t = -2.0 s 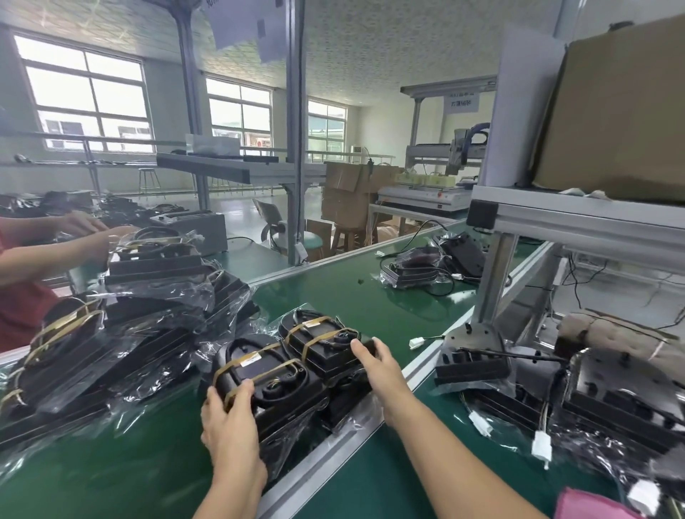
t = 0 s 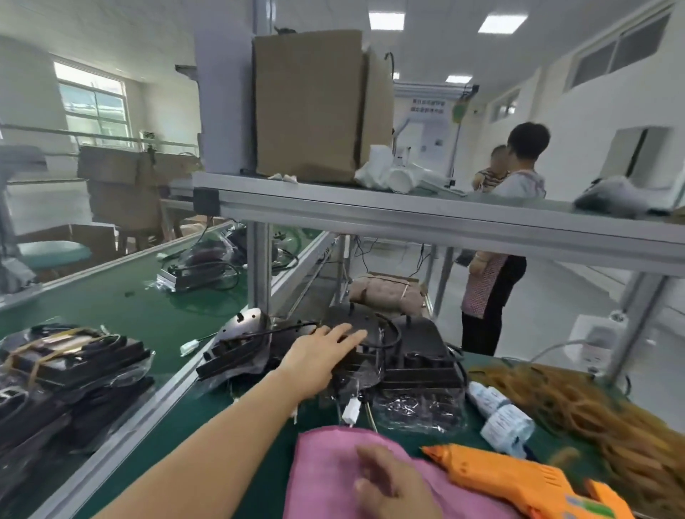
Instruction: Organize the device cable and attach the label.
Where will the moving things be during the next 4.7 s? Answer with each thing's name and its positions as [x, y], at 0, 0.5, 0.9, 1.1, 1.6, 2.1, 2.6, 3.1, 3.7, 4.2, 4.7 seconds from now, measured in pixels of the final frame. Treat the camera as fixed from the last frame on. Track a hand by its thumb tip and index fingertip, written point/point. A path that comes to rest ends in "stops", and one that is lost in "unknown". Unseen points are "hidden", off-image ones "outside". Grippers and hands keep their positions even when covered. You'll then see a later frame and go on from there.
black device with cable and white plug: [351, 340] [345, 318] [420, 417] [437, 472] outside outside outside outside outside outside outside
left hand: [323, 363]/[363, 323] [310, 395]/[337, 327] outside/[426, 429] outside/[419, 455] outside/[430, 498] outside/[436, 509] outside/[399, 489] outside/[432, 480] [230, 497]/[210, 455] [381, 486]/[389, 451] [432, 500]/[441, 460]
right hand: [361, 480]/[355, 433] [397, 377]/[387, 370] [444, 443]/[429, 395] [473, 507]/[453, 441] outside outside outside outside [471, 498]/[453, 467] [444, 482]/[447, 515] [481, 515]/outside

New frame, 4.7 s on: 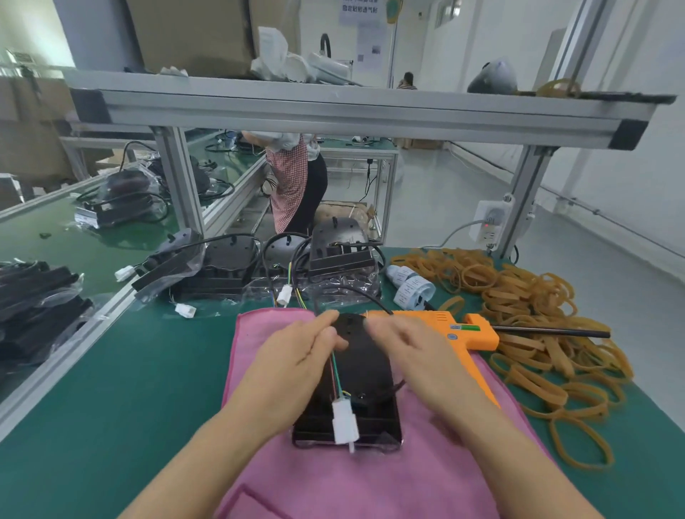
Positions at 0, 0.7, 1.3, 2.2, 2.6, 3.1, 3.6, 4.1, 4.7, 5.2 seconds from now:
left hand: [326, 321]/[339, 301] [372, 427]/[372, 422] [306, 329]/[313, 315] [318, 309]/[322, 319] [293, 347]/[305, 330] [318, 355]/[318, 342] [332, 397]/[339, 390] [332, 424]/[335, 417] [339, 329]/[344, 302] [316, 364]/[324, 342]
right hand: [359, 322]/[364, 349] [359, 369]/[370, 362] [377, 417]/[379, 413] [357, 316]/[353, 308] [285, 452]/[308, 430] [392, 399]/[381, 410] [389, 420]/[385, 410] [378, 431]/[369, 434] [388, 408]/[369, 386] [388, 402]/[365, 380]

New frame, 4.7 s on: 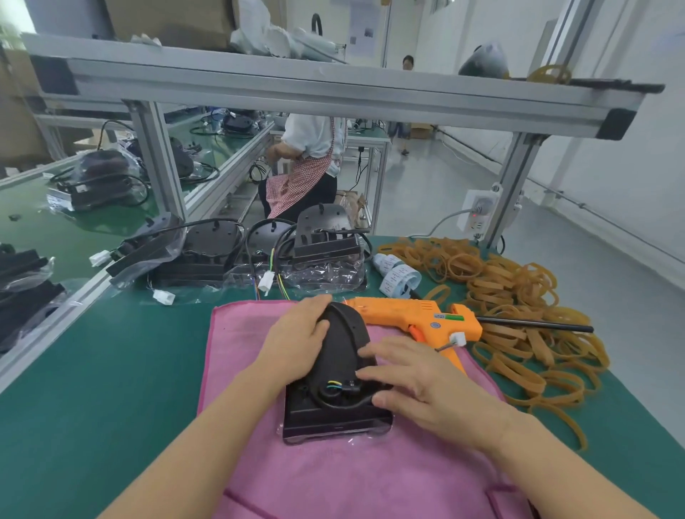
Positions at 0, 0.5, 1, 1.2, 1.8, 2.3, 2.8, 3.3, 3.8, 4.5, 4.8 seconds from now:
black device with cable and white plug: [337, 371] [335, 377] [336, 370] [337, 366] [336, 360] [328, 374] [328, 360] [343, 353] stops
left hand: [322, 317]/[328, 289] [297, 352]/[306, 330] [322, 420]/[334, 402] [323, 404]/[336, 389] [332, 407]/[366, 375] [348, 418]/[359, 408] [385, 355]/[395, 329] [362, 284]/[376, 277] [399, 278]/[396, 247] [413, 273]/[399, 284] [387, 297]/[387, 293]
right hand: [369, 396]/[351, 374] [370, 390]/[347, 368] [384, 390]/[374, 378] [386, 391]/[375, 387] [375, 363]/[360, 362] [363, 377]/[351, 371] [409, 279]/[420, 292] [412, 260]/[408, 266] [409, 272]/[416, 252] [413, 268]/[413, 271] [423, 265]/[419, 271]

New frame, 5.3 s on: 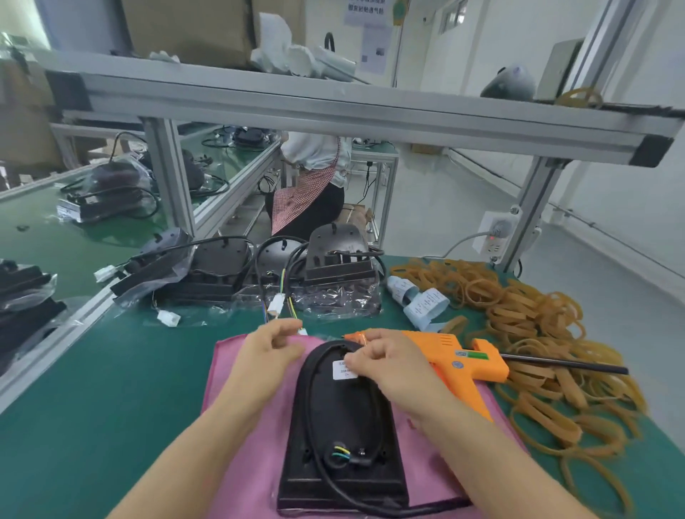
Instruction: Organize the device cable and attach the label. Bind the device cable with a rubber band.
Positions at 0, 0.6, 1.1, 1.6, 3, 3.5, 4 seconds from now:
black device with cable and white plug: [342, 428] [342, 428] [345, 427] [346, 432] [345, 408] [346, 394] [347, 392]
small white label: [344, 370] [338, 379] [344, 380] [345, 385] [337, 368] [339, 365] [343, 370]
left hand: [298, 349]/[305, 322] [334, 373]/[325, 342] [343, 381]/[326, 380] [338, 466]/[325, 395] [327, 371]/[340, 361] [330, 361]/[341, 335] [324, 389]/[347, 327]
right hand: [339, 358]/[347, 377] [342, 365]/[343, 377] [361, 377]/[370, 379] [420, 504]/[415, 517] [384, 366]/[389, 391] [475, 306]/[450, 291] [411, 311]/[425, 322]

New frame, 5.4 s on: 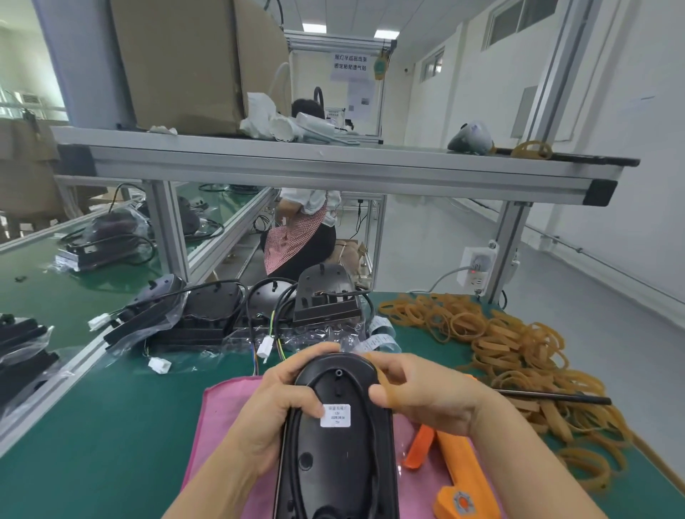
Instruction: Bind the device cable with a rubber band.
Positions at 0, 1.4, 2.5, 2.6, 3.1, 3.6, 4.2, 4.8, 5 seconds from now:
black device with cable and white plug: [338, 444] [339, 442] [329, 416] [330, 418] [331, 420] [318, 431] [324, 438] [317, 442] [316, 441]
small white label: [336, 415] [340, 414] [324, 381] [324, 381] [327, 381] [319, 388] [319, 396] stops
tan rubber band: [383, 383] [310, 395] [327, 382] [328, 382] [331, 387] [321, 392] [332, 399] [317, 403] [316, 402]
tan rubber band: hidden hidden hidden hidden hidden hidden [460, 362] [407, 358] [427, 358]
left hand: [322, 428]/[348, 356] [266, 374]/[245, 385] [329, 438]/[325, 397] [325, 434]/[325, 398] [329, 428]/[322, 393] [320, 426]/[314, 409] [325, 432]/[326, 412] [382, 515]/[377, 515] [369, 469]/[366, 468]
right hand: [359, 401]/[333, 373] [348, 403]/[350, 358] [375, 383]/[370, 378] [377, 382]/[378, 382] [436, 361]/[418, 349] [504, 377]/[517, 384] [458, 341]/[465, 361] [414, 346]/[396, 337] [418, 361]/[408, 323]

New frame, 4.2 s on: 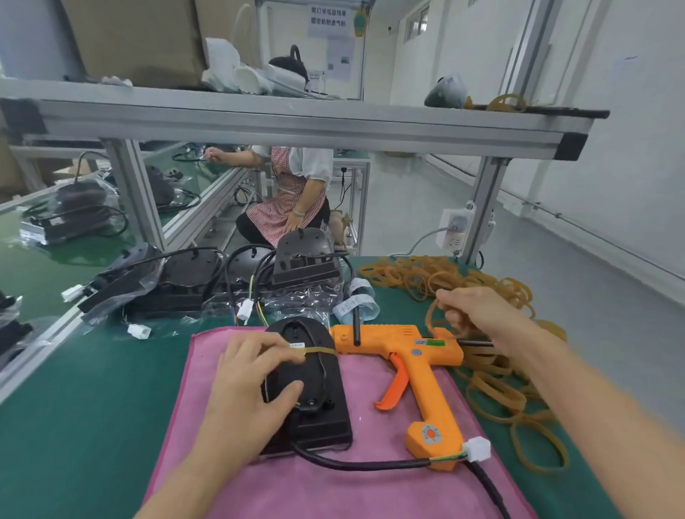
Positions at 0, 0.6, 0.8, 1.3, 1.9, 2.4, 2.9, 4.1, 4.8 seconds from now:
black device with cable and white plug: [303, 385] [295, 388] [295, 387] [297, 384] [300, 384] [304, 356] [312, 322] [316, 314] [338, 290]
small white label: [296, 348] [292, 350] [291, 349] [292, 350] [292, 347] [308, 321] [317, 288] [312, 286] [348, 267]
tan rubber band: [309, 350] [294, 353] [294, 352] [293, 353] [293, 350] [302, 325] [313, 293] [314, 291] [352, 276]
tan rubber band: [433, 314] [380, 308] [400, 308] [350, 377] [342, 355] [355, 345] hidden hidden [361, 317]
left hand: [304, 380]/[304, 362] [355, 446]/[352, 448] [345, 408]/[342, 408] [340, 402]/[334, 395] [302, 393]/[295, 379] [304, 388]/[276, 342] [298, 362]/[296, 308] [327, 339]/[306, 293] [330, 348]/[327, 352]
right hand: [432, 294]/[438, 312] [387, 296]/[370, 289] [391, 312]/[382, 276] [331, 381]/[343, 399] [323, 362]/[334, 370] [329, 352]/[331, 361] [338, 329]/[322, 342] [321, 329]/[319, 340] [330, 312]/[336, 331]

